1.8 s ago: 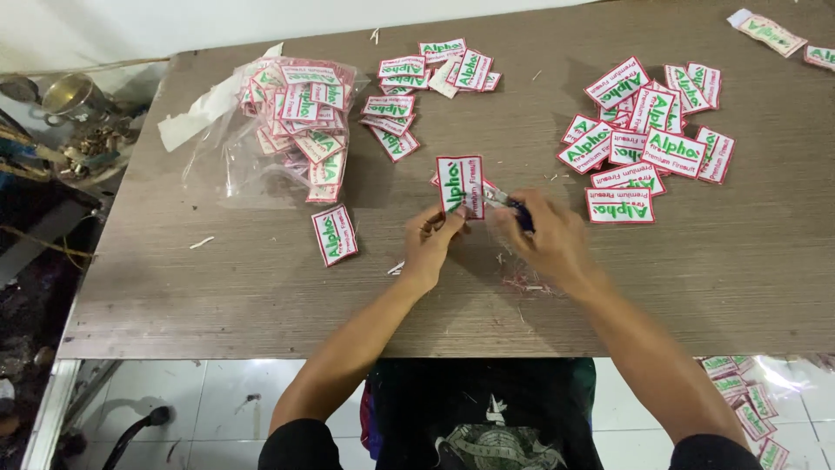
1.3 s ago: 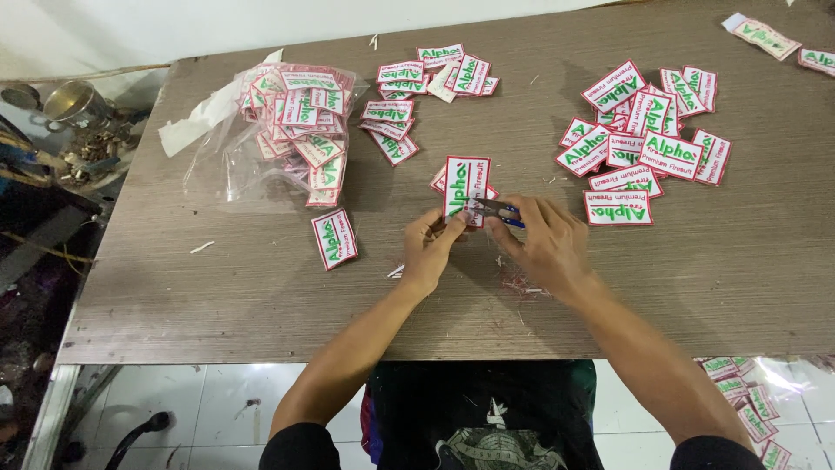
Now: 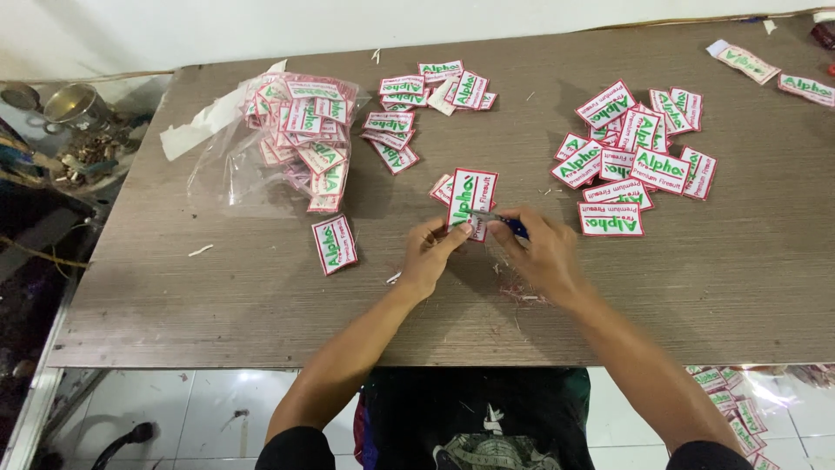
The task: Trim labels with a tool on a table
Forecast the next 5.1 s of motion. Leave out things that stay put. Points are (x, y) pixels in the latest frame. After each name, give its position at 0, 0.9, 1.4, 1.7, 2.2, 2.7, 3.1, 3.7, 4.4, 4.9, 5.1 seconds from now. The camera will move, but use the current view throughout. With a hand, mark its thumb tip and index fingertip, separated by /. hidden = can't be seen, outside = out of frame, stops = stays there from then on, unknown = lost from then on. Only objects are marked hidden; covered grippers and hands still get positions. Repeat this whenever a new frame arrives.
blue-handled thread snips: (504, 222) (497, 231) (500, 232) (509, 223) (632, 173) (532, 211) (534, 213) (532, 214) (535, 202) (534, 209) (549, 203)
white Alpha label with red border: (471, 204) (470, 206) (470, 207) (476, 213) (588, 166) (613, 167) stops
white Alpha label with red border: (444, 189) (444, 189) (444, 189) (444, 189) (444, 189) (471, 194) (477, 200) (492, 217) (489, 201) (490, 199) (483, 193)
left hand: (469, 225)/(468, 227) (467, 231)/(466, 229) (466, 229)/(465, 228) (472, 238)/(469, 237) (470, 219)/(478, 218) (473, 204)/(460, 189) (484, 208)/(461, 168) (475, 198)/(476, 201) (491, 214)/(488, 220) (491, 214)/(489, 215) (487, 205)/(485, 209)
right hand: (488, 224)/(501, 216) (483, 229)/(500, 224) (484, 235)/(499, 223) (493, 227)/(511, 213) (609, 163)/(610, 177) (508, 203)/(514, 211) (506, 212)/(519, 208) (502, 216)/(513, 206) (514, 208)/(514, 208) (505, 217)/(516, 213) (529, 200)/(536, 208)

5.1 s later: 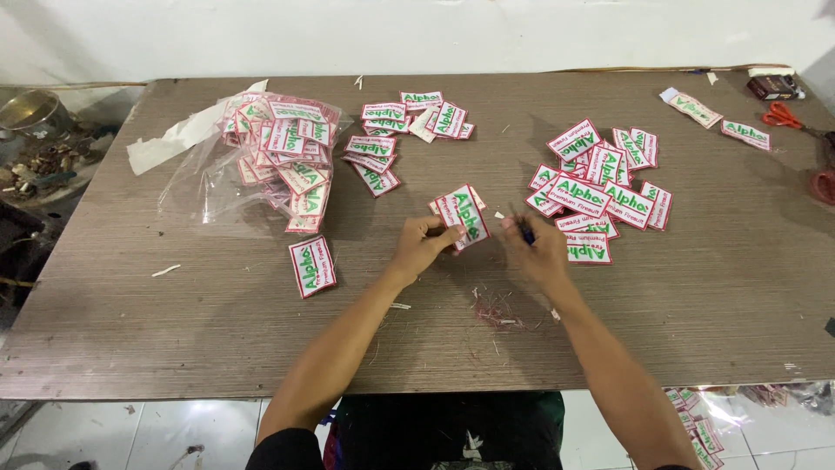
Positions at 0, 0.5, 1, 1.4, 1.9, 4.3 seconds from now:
white Alpha label with red border: (462, 217) (464, 217) (454, 217) (463, 233) (458, 245) (454, 261)
left hand: (465, 228)/(463, 232) (473, 231)/(470, 231) (458, 224)/(458, 222) (464, 242)/(468, 216) (454, 253)/(465, 233) (446, 263)/(454, 259)
right hand: (504, 225)/(510, 232) (465, 242)/(479, 228) (513, 228)/(503, 234) (497, 232)/(510, 218) (492, 236)/(504, 223) unknown

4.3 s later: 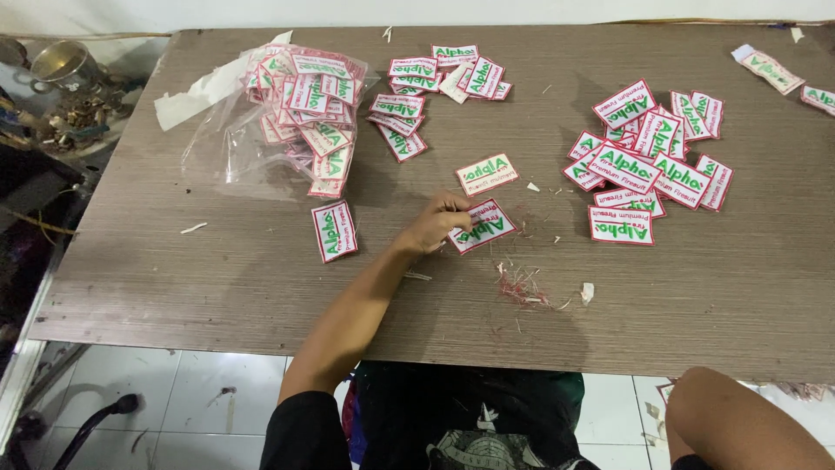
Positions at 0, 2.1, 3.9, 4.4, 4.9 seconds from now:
white Alpha label with red border: (479, 225) (489, 225) (488, 214) (499, 184) (502, 171)
left hand: (470, 226)/(478, 222) (480, 230)/(485, 230) (480, 219)/(485, 217) (497, 199)/(488, 203) (476, 147)/(472, 147)

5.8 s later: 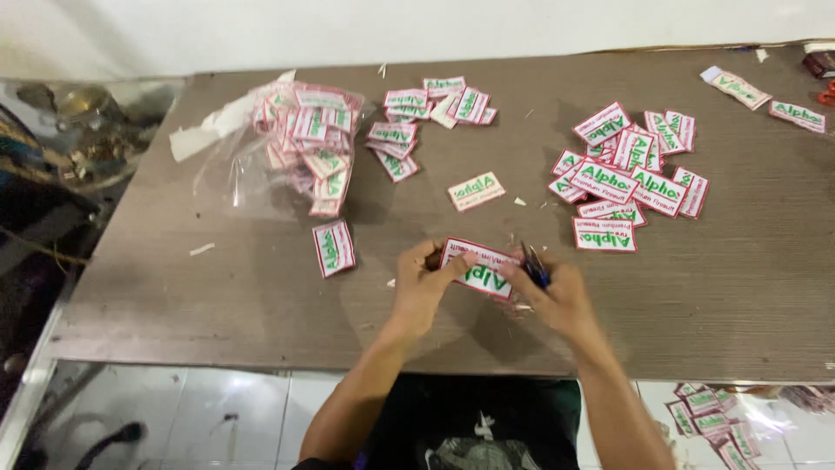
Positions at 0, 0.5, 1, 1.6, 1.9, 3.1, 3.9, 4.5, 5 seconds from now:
blue-handled thread snips: (535, 266) hidden hidden hidden hidden (547, 345) (542, 358) (526, 373) (558, 364)
white Alpha label with red border: (479, 269) (491, 378) (489, 380) (500, 393) (503, 398) (499, 378) (484, 357) (485, 389) (497, 373)
left hand: (482, 254)/(472, 247) (472, 350)/(474, 345) (475, 352)/(477, 352) (474, 362)/(481, 356) (477, 366)/(485, 359) (485, 351)/(481, 345) (471, 351)/(471, 342) (476, 366)/(484, 370) (427, 309)/(436, 300)
right hand: (501, 262)/(523, 285) (525, 330)/(513, 323) (512, 361)/(505, 371) (513, 368)/(506, 379) (510, 369)/(505, 377) (553, 360)/(517, 348) (532, 362)/(527, 349) (509, 375)/(525, 365) (516, 356)/(524, 369)

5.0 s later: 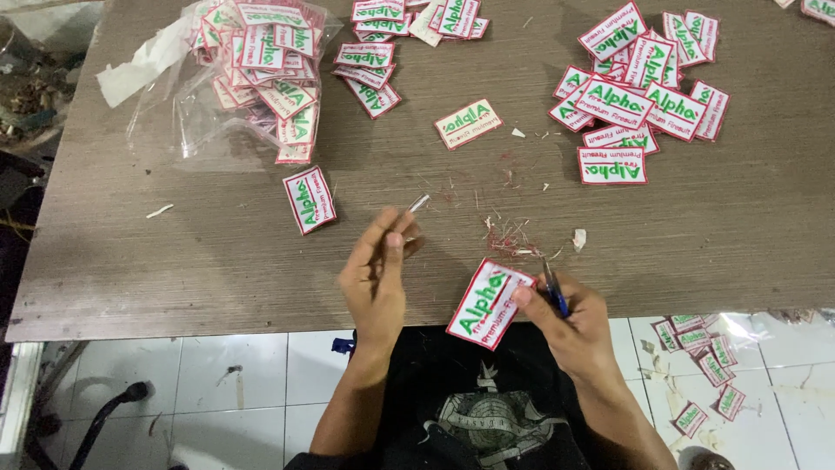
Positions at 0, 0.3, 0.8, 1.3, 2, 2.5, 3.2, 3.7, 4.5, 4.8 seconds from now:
blue-handled thread snips: (555, 290) (544, 288) (537, 279) (519, 295) (531, 296) (542, 309) (566, 304) (546, 293) (568, 286) (561, 292)
white Alpha label with red border: (491, 303) (478, 296) (469, 276) (460, 275) (461, 280) (465, 295) (461, 286) (473, 286) (494, 267) (490, 277)
left hand: (413, 242)/(423, 231) (494, 307)/(493, 286) (499, 318)/(495, 279) (479, 291)/(484, 286) (482, 295)/(485, 288) (481, 304)/(483, 292) (484, 297)/(472, 310) (486, 296)/(480, 302) (377, 240)/(338, 211) (442, 266)/(434, 242)
right hand: (511, 284)/(518, 297) (499, 276)/(506, 296) (507, 279)/(518, 311) (503, 304)/(525, 289) (520, 303)/(539, 293) (522, 314)/(549, 304) (537, 318)/(553, 289) (517, 287)/(519, 295) (534, 279)/(533, 293) (527, 282)/(526, 296)

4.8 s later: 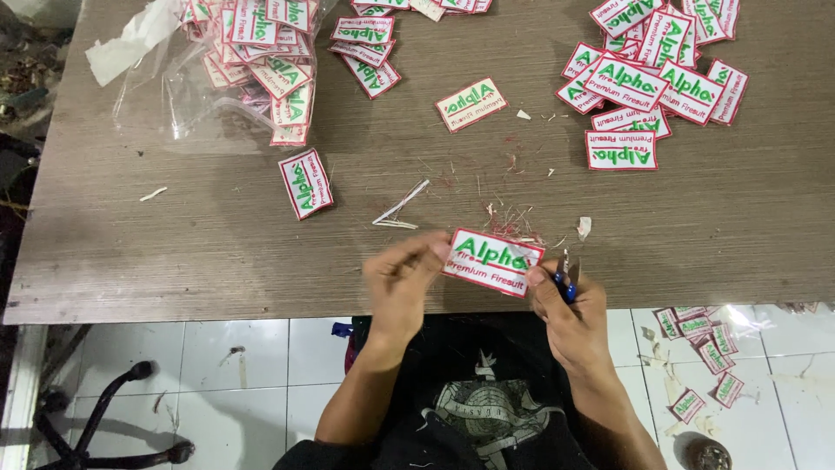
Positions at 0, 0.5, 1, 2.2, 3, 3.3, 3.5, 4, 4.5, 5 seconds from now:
blue-handled thread snips: (566, 278) (557, 275) (546, 286) (544, 277) (543, 289) (525, 301) (525, 301) (524, 303) (529, 304) (535, 306)
white Alpha label with red border: (493, 262) (490, 250) (488, 279) (485, 266) (476, 303) (478, 305) (478, 305) stops
left hand: (444, 251)/(435, 227) (483, 267)/(478, 255) (471, 270)/(478, 268) (485, 278)/(486, 268) (473, 290)/(472, 292) (476, 295)/(481, 300) (480, 296)/(484, 303) (483, 297)/(490, 302) (485, 300)/(491, 306) (490, 297)/(493, 303)
right hand: (532, 268)/(530, 282) (526, 264)/(523, 278) (512, 277)/(509, 288) (510, 268)/(513, 284) (519, 291)/(518, 278) (506, 295)/(503, 295) (506, 294)/(503, 299) (505, 302)/(505, 304) (513, 299)/(516, 306) (512, 293)/(514, 310)

